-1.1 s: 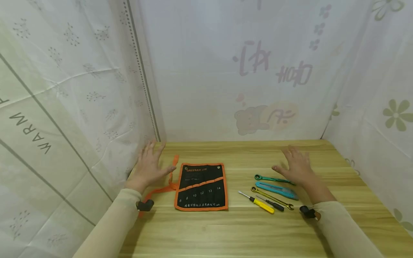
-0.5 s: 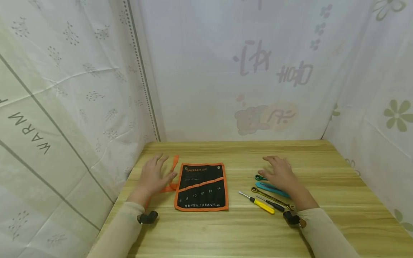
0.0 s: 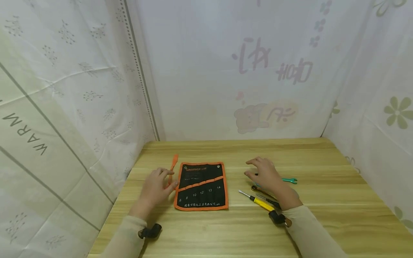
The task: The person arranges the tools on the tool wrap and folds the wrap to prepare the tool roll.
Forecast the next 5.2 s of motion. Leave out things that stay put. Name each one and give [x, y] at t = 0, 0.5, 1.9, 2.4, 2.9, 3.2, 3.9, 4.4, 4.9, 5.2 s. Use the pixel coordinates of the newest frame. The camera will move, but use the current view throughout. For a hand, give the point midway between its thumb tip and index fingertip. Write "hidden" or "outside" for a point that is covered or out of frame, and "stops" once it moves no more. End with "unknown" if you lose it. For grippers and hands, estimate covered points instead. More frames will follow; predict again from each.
left hand: [171, 179] [177, 193] [174, 203] [171, 193] [171, 185] [171, 183] [173, 180] [178, 191] stops
right hand: [241, 169] [226, 173] [216, 188] [217, 191] [216, 196] [214, 199] [215, 193] [220, 191] [222, 197] [222, 200]

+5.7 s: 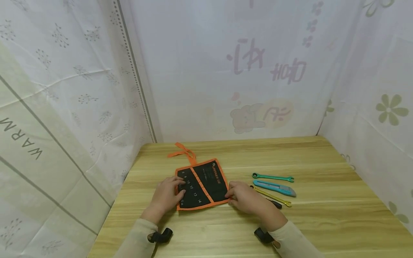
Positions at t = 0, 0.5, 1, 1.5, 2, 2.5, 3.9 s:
left hand: [180, 188] [182, 189] [206, 200] [212, 205] [211, 207] [208, 207] [207, 206]
right hand: [221, 203] [221, 203] [221, 204] [233, 188] [254, 177] [271, 173] [281, 179]

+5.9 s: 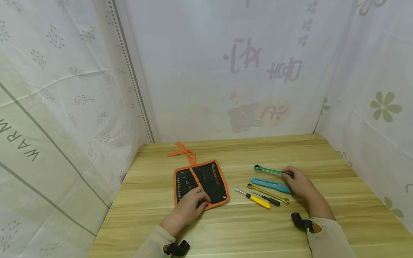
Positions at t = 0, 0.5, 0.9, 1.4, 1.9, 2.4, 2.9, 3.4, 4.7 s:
green ratchet wrench: [274, 171] [263, 171] [250, 176] [241, 184] [238, 189] [235, 194] [231, 198] [228, 201] [225, 200]
right hand: [278, 174] [266, 173] [254, 179] [246, 186] [240, 190] [239, 194] [235, 198] [231, 202] [235, 198]

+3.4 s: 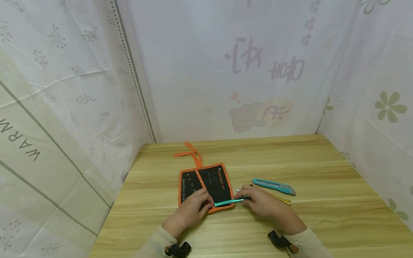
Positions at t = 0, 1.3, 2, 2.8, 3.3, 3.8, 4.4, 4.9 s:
green ratchet wrench: [230, 202] [227, 201] [224, 203] [222, 203] stops
right hand: [233, 202] [237, 199] [232, 201] [227, 202] [221, 203] [218, 205] [218, 208] [220, 205]

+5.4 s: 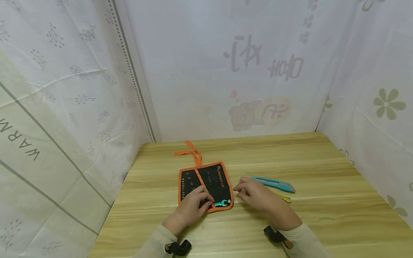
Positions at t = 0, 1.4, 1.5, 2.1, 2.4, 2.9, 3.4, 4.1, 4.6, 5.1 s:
right hand: [230, 195] [267, 183] [270, 182] [278, 183] [280, 184] [278, 187] [277, 187] stops

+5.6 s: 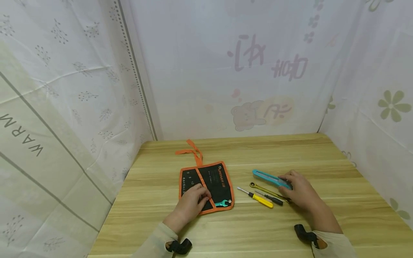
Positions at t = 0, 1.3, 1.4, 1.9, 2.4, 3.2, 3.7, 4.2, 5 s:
light blue utility knife: [273, 180] [266, 180] [265, 180] [263, 181] [258, 183] [252, 183] [249, 183] [242, 183] [234, 185]
right hand: [275, 183] [268, 183] [268, 183] [264, 184] [260, 185] [254, 185] [251, 185] [243, 186] [236, 187]

